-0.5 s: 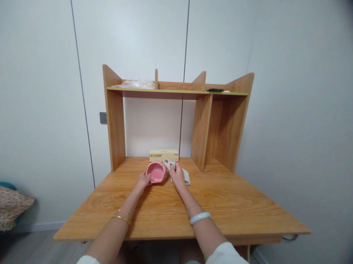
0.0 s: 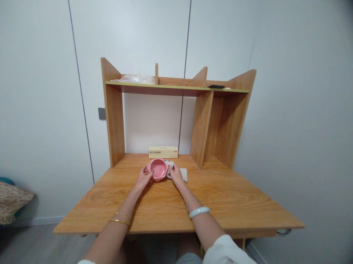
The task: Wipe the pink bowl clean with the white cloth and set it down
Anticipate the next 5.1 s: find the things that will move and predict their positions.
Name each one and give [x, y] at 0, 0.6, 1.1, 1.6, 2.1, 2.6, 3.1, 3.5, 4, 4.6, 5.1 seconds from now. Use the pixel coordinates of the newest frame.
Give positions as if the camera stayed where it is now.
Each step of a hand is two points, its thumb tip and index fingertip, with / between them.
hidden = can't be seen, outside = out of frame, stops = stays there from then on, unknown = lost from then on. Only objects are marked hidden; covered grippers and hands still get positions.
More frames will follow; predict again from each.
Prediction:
white cloth: [176, 172] [175, 168] [175, 171] [174, 173] [174, 173] [174, 174] [174, 171] [174, 171] [174, 169] [167, 174] [169, 176]
left hand: [153, 171]/[149, 166] [158, 175]/[152, 164] [156, 177]/[152, 166] [154, 171]/[148, 170] [155, 173]/[147, 171] [155, 174]/[147, 171] [155, 174]/[148, 170] [155, 174]/[148, 170] [155, 174]/[148, 170] [157, 174]/[149, 171] [160, 178]/[153, 171]
right hand: [169, 167]/[168, 166] [167, 166]/[164, 162] [171, 165]/[168, 168] [164, 170]/[163, 170] [162, 172]/[161, 172] [166, 171]/[162, 170] [167, 169]/[164, 165] [167, 169]/[163, 165] [167, 170]/[165, 164] [160, 172]/[160, 170] [165, 173]/[168, 170]

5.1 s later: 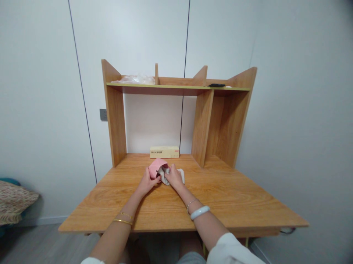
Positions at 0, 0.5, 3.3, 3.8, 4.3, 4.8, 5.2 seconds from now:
left hand: [161, 178]/[154, 170] [160, 177]/[154, 169] [163, 179]/[155, 174] [160, 177]/[157, 164] [165, 182]/[157, 167] [161, 177]/[156, 167] [159, 175]/[152, 164]
right hand: [166, 172]/[169, 170] [164, 172]/[171, 168] [170, 167]/[171, 161] [169, 171]/[171, 166] [170, 170]/[171, 172] unknown

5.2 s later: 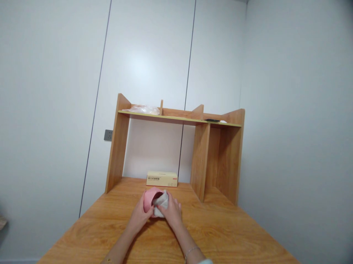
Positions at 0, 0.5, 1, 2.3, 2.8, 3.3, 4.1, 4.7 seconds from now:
pink bowl: [152, 200] [156, 204] [156, 206] [158, 202] [156, 203] [155, 206] [156, 204] [159, 201]
white cloth: [162, 203] [164, 199] [166, 204] [166, 205] [166, 202] [165, 203] [164, 201] [166, 209]
left hand: [154, 207]/[148, 192] [155, 210]/[150, 192] [157, 211]/[149, 193] [158, 213]/[149, 193] [155, 211]/[149, 195] [153, 208]/[149, 192] [153, 213]/[151, 192] [159, 215]/[152, 195]
right hand: [161, 207]/[166, 192] [166, 198]/[165, 188] [169, 202]/[168, 200] [169, 203]/[168, 201] [167, 198]/[167, 193] [166, 202]/[166, 198] [167, 201]/[166, 193] [169, 201]/[167, 205]

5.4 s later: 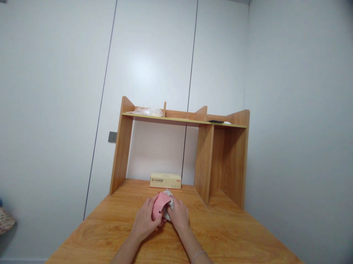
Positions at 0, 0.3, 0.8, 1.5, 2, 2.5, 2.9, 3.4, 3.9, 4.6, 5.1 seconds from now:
left hand: [160, 215]/[159, 196] [164, 217]/[154, 193] [160, 214]/[154, 195] [164, 216]/[153, 193] [157, 213]/[153, 195] [160, 214]/[159, 196] [164, 217]/[158, 197] [157, 208]/[154, 194] [157, 208]/[155, 194] [158, 210]/[158, 194] [164, 216]/[156, 198]
right hand: [170, 205]/[169, 199] [173, 205]/[172, 206] [172, 202]/[170, 201] [174, 204]/[172, 207] [170, 202]/[170, 200] [169, 206]/[169, 207] [173, 204]/[171, 209] [170, 202]/[170, 196] [165, 208]/[171, 196] [169, 203]/[171, 192] [175, 204]/[172, 207]

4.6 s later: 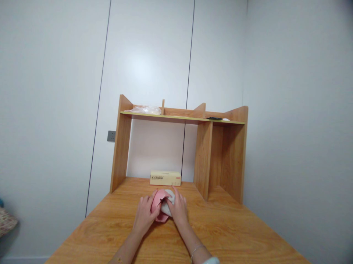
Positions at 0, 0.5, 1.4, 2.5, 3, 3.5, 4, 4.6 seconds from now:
pink bowl: [160, 204] [165, 199] [163, 204] [158, 201] [157, 195] [155, 190] [191, 199] [191, 199]
white cloth: [168, 203] [172, 209] [172, 207] [174, 205] [166, 212] [163, 219] [163, 219] [162, 216]
left hand: [159, 206]/[158, 191] [165, 213]/[156, 195] [163, 213]/[159, 195] [157, 205]/[152, 202] unknown
right hand: [169, 199]/[171, 189] [175, 201]/[172, 203] [174, 203]/[172, 201] [177, 197]/[178, 193] [167, 205]/[166, 208] [164, 189]/[163, 189] [198, 194]/[197, 197] [166, 221]/[166, 214]

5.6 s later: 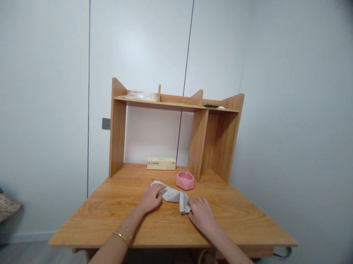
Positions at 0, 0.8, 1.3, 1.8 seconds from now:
left hand: [159, 197]/[166, 189] [168, 198]/[174, 198] [156, 194]/[162, 193] [156, 195]/[163, 195]
right hand: [193, 210]/[189, 208] [177, 182]/[175, 182] [177, 185]/[180, 186] unknown

